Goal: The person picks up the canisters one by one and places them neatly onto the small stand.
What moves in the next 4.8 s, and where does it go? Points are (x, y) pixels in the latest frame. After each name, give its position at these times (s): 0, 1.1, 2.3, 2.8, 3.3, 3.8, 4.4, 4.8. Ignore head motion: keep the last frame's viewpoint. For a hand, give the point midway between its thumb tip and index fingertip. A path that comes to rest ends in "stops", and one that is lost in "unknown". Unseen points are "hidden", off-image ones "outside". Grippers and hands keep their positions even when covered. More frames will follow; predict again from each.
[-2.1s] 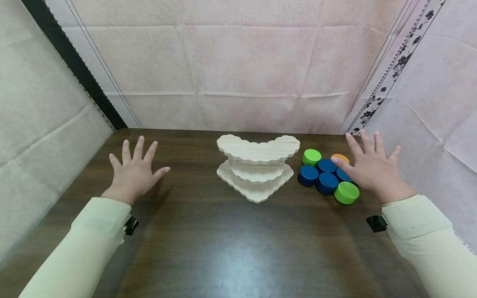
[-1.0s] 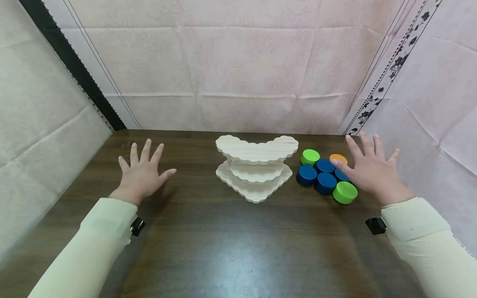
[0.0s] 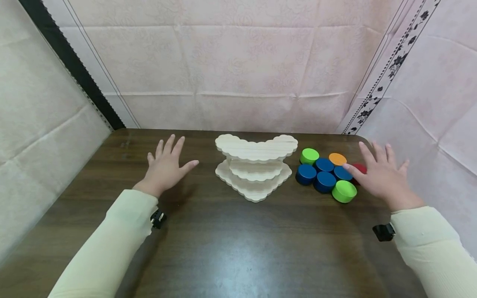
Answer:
green canister: (344, 191) (344, 191) (344, 190) (344, 190) (344, 191) (350, 179) (336, 162) (321, 151)
right hand: (351, 153) (350, 176) (341, 189) (340, 191) (342, 192) (346, 178) (332, 161) (317, 150)

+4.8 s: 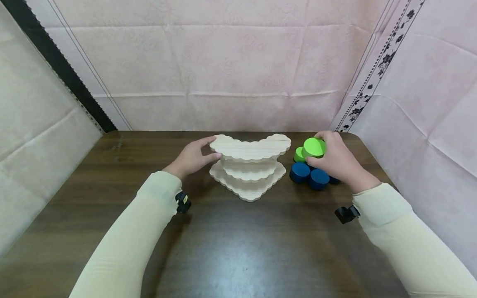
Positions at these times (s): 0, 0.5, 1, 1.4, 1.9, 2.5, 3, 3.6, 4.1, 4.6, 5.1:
green canister: (314, 149) (286, 142) (262, 138) (247, 137) (235, 135) (225, 136) stops
right hand: (310, 148) (283, 142) (259, 139) (243, 137) (232, 137) (221, 136) (218, 136) (218, 136) (242, 135) (276, 139) (300, 150)

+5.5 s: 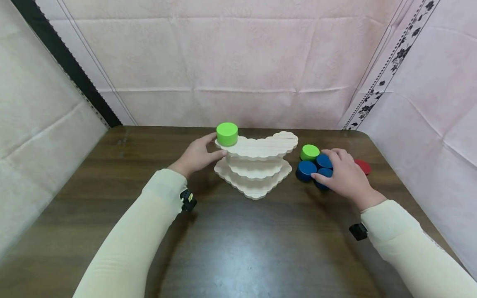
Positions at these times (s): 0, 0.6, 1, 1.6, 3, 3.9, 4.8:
blue canister: (323, 178) (325, 178) (324, 178) (323, 180) (295, 136) (258, 135) (245, 136)
right hand: (316, 163) (318, 173) (318, 175) (319, 179) (291, 134) (254, 134) (240, 136)

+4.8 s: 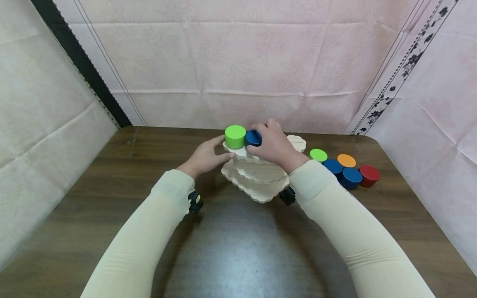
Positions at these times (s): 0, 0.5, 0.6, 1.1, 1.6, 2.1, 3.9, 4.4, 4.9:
blue canister: (313, 177) (313, 177) (313, 177) (313, 177) (313, 177) (313, 177) (310, 175) (316, 167) (319, 150)
right hand: (248, 138) (249, 137) (252, 137) (281, 141) (306, 152) (309, 164) (308, 173) (313, 165) (316, 147)

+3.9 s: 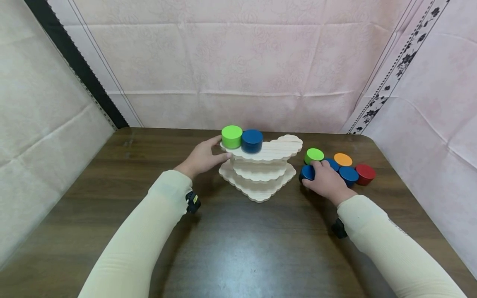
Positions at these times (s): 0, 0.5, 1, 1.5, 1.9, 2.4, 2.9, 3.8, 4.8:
blue canister: (307, 174) (313, 166) (316, 149) (300, 144) (287, 142) (276, 141) stops
right hand: (306, 172) (310, 164) (312, 146) (296, 141) (283, 139) (272, 139) (268, 141) (287, 136) (345, 153)

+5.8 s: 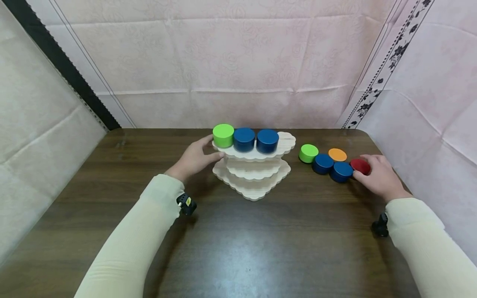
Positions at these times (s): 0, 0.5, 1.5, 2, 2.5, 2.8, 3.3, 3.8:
red canister: (360, 167) (359, 167) (368, 162) (354, 144) (323, 140) (311, 139) (295, 138) (288, 136)
right hand: (354, 164) (354, 167) (366, 160) (351, 142) (319, 138) (306, 137) (290, 136) (284, 135)

